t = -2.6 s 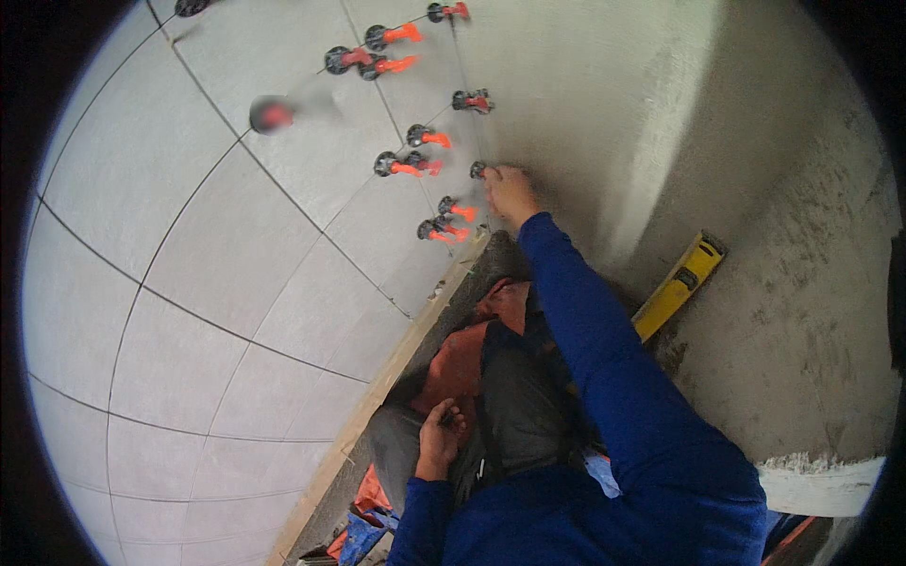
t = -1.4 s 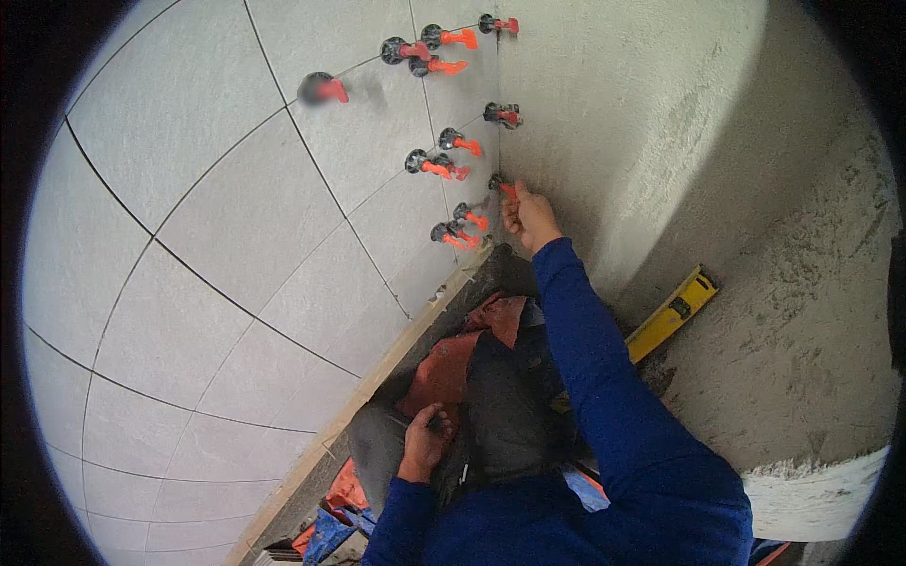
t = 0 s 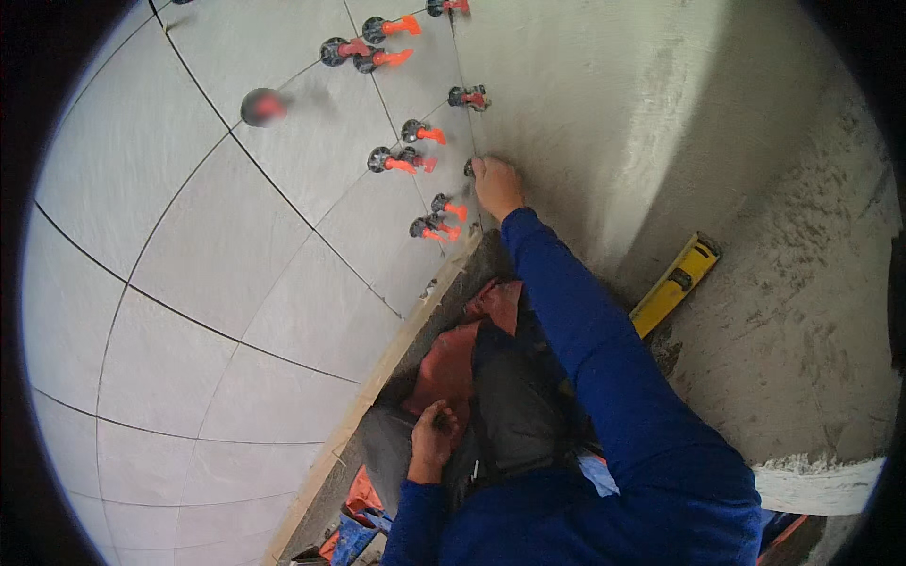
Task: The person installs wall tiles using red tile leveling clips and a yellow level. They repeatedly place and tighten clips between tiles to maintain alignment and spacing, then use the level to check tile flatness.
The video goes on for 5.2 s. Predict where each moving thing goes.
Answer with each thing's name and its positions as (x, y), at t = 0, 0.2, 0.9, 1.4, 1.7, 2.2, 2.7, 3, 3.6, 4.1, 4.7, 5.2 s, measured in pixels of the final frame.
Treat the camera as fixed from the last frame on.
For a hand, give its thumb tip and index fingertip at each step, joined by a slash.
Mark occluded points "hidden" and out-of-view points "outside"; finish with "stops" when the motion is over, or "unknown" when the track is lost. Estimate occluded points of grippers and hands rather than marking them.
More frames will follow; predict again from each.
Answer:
left hand: (435, 404)/(443, 400) (436, 406)/(442, 403) (436, 403)/(442, 398) (436, 403)/(443, 399) (437, 403)/(443, 399) (437, 403)/(444, 399) (436, 403)/(443, 399) (435, 403)/(442, 399) (436, 403)/(443, 400) (438, 403)/(444, 400) (445, 397)/(453, 394) (479, 220)/(492, 221)
right hand: (470, 159)/(480, 166) (478, 162)/(484, 175) (485, 156)/(481, 177) (485, 160)/(479, 177) (482, 161)/(478, 177) (480, 163)/(479, 176) (479, 168)/(480, 169) (478, 168)/(480, 169) (480, 165)/(487, 170) (481, 160)/(483, 178) (484, 161)/(485, 174) (492, 162)/(497, 176)

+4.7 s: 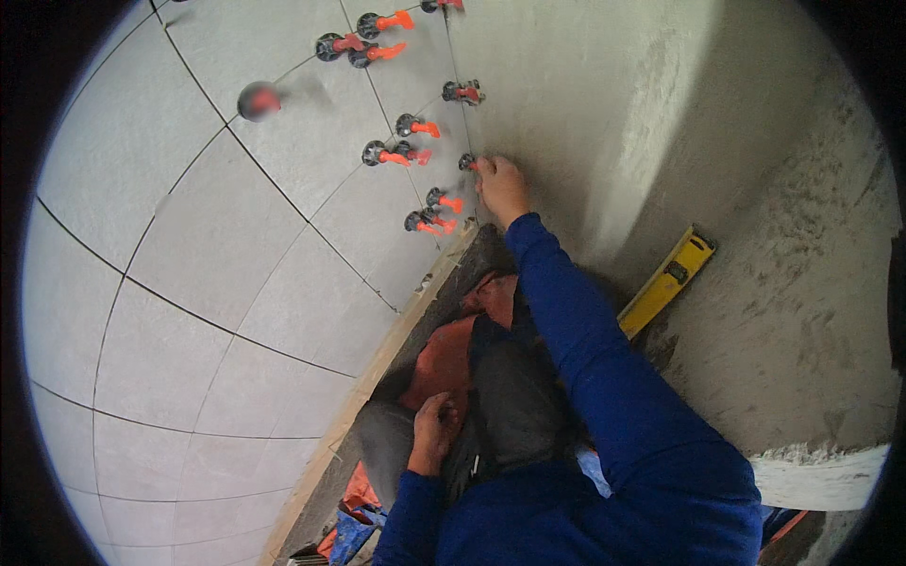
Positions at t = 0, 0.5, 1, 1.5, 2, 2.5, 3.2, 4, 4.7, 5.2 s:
small black plastic cap: (444, 415) hidden hidden hidden hidden (455, 419) (428, 430) stops
left hand: (441, 395)/(449, 392) (474, 218)/(487, 219) (465, 178)/(485, 168) (468, 161)/(485, 170) (482, 186)/(495, 178) (454, 399)/(464, 401) (422, 413)/(431, 412) stops

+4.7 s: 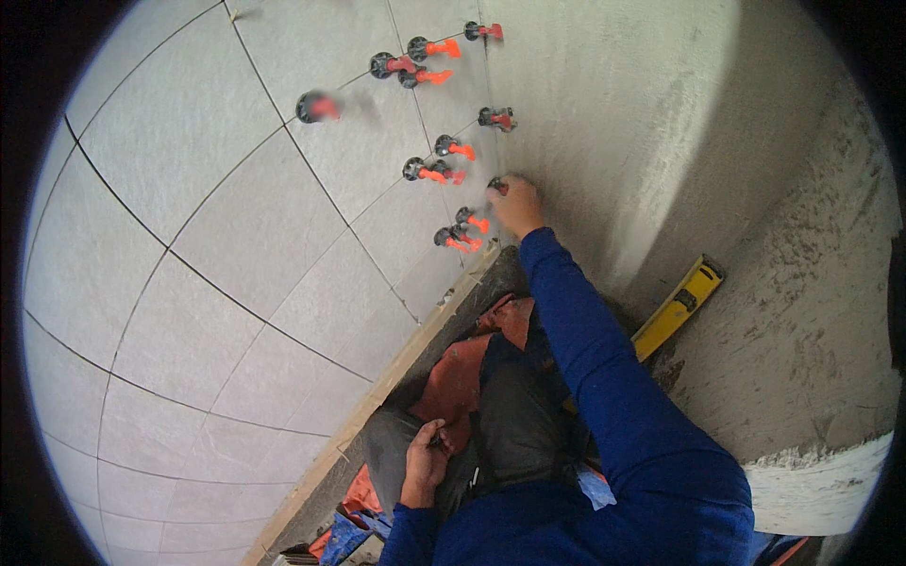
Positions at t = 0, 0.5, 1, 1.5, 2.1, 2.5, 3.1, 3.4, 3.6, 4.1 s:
right hand: (493, 191)/(501, 186) (494, 188)/(503, 182) (496, 177)/(505, 189) (492, 186)/(502, 187) (496, 180)/(502, 191) (504, 180)/(506, 191) (514, 184)/(516, 191) (515, 179)/(512, 193) (517, 180)/(511, 194) (508, 190)/(509, 189)

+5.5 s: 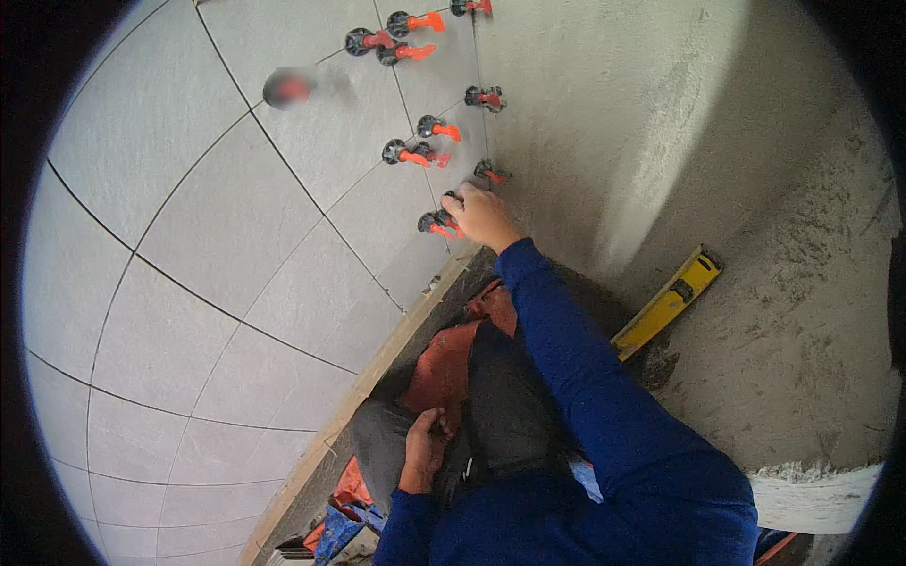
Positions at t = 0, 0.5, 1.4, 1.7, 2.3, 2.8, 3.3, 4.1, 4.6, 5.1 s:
orange tile leveling clip with black base: (453, 201) (451, 200) (452, 199) (453, 200) (460, 203) (454, 201) (457, 206) (459, 200) (459, 200) (441, 270)
small black plastic cap: (436, 429) (438, 429) (437, 429) (457, 372) (498, 244) (488, 271) (477, 297) (436, 431) (435, 430) (433, 419)
left hand: (434, 413)/(442, 414) (436, 413)/(444, 412) (434, 412)/(442, 412) (442, 395)/(447, 395) (475, 215)/(492, 213) (472, 207)/(479, 205) (473, 273)/(480, 276) (433, 414)/(440, 416) (434, 413)/(441, 415) (422, 401)/(438, 400)
right hand: (445, 203)/(461, 200) (446, 202)/(464, 204) (443, 203)/(457, 210) (452, 194)/(462, 199) (454, 206)/(471, 202) (453, 204)/(466, 195) (447, 192)/(456, 212) (452, 205)/(458, 197) (456, 207)/(451, 202) (468, 237)/(459, 231)

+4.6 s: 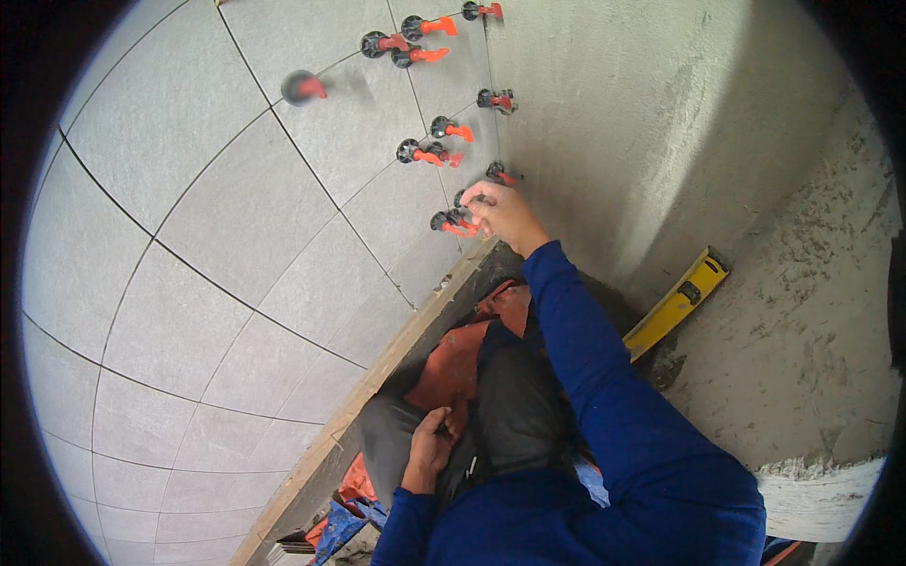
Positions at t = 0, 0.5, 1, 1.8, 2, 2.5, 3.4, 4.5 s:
orange tile leveling clip with black base: (471, 200) (451, 268) (431, 342) (400, 434) outside hidden hidden hidden
orange tile leveling clip with black base: (446, 225) (446, 225) (445, 223) (473, 205) (480, 197) (472, 202) (442, 222) (446, 229)
small black plastic cap: (442, 427) (441, 416) (439, 355) hidden hidden hidden hidden hidden
left hand: (441, 410)/(449, 413) (430, 398)/(446, 398) (416, 327)/(433, 333) (383, 426)/(396, 419) outside outside (446, 215)/(446, 241) (429, 223)/(446, 222)
right hand: (468, 207)/(464, 202) (479, 236)/(471, 229) (456, 222)/(470, 223) (484, 219)/(484, 211) (496, 192)/(493, 187) (481, 209)/(482, 194) (465, 236)/(469, 233) (454, 234)/(463, 236)

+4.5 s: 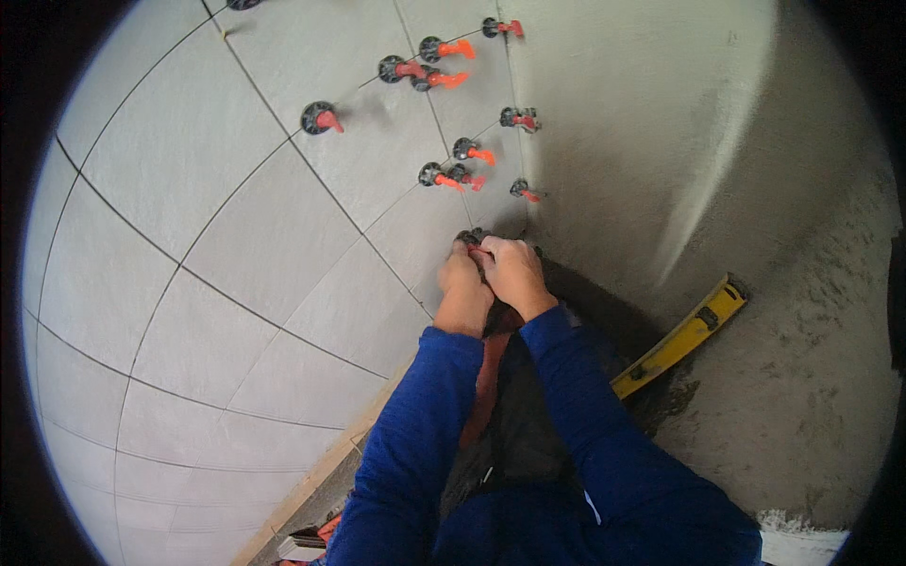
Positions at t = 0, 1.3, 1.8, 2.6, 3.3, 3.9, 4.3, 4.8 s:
left hand: (453, 238)/(470, 237) (453, 241)/(469, 239) (460, 252)/(478, 245) (455, 387)/(464, 383) (467, 413)/(475, 410) stops
right hand: (478, 251)/(486, 253) (480, 246)/(485, 253) (476, 251)/(481, 260) (473, 250)/(472, 247) (481, 249)/(481, 235) (481, 248)/(479, 240) (480, 252)/(477, 245) (484, 249)/(483, 238)

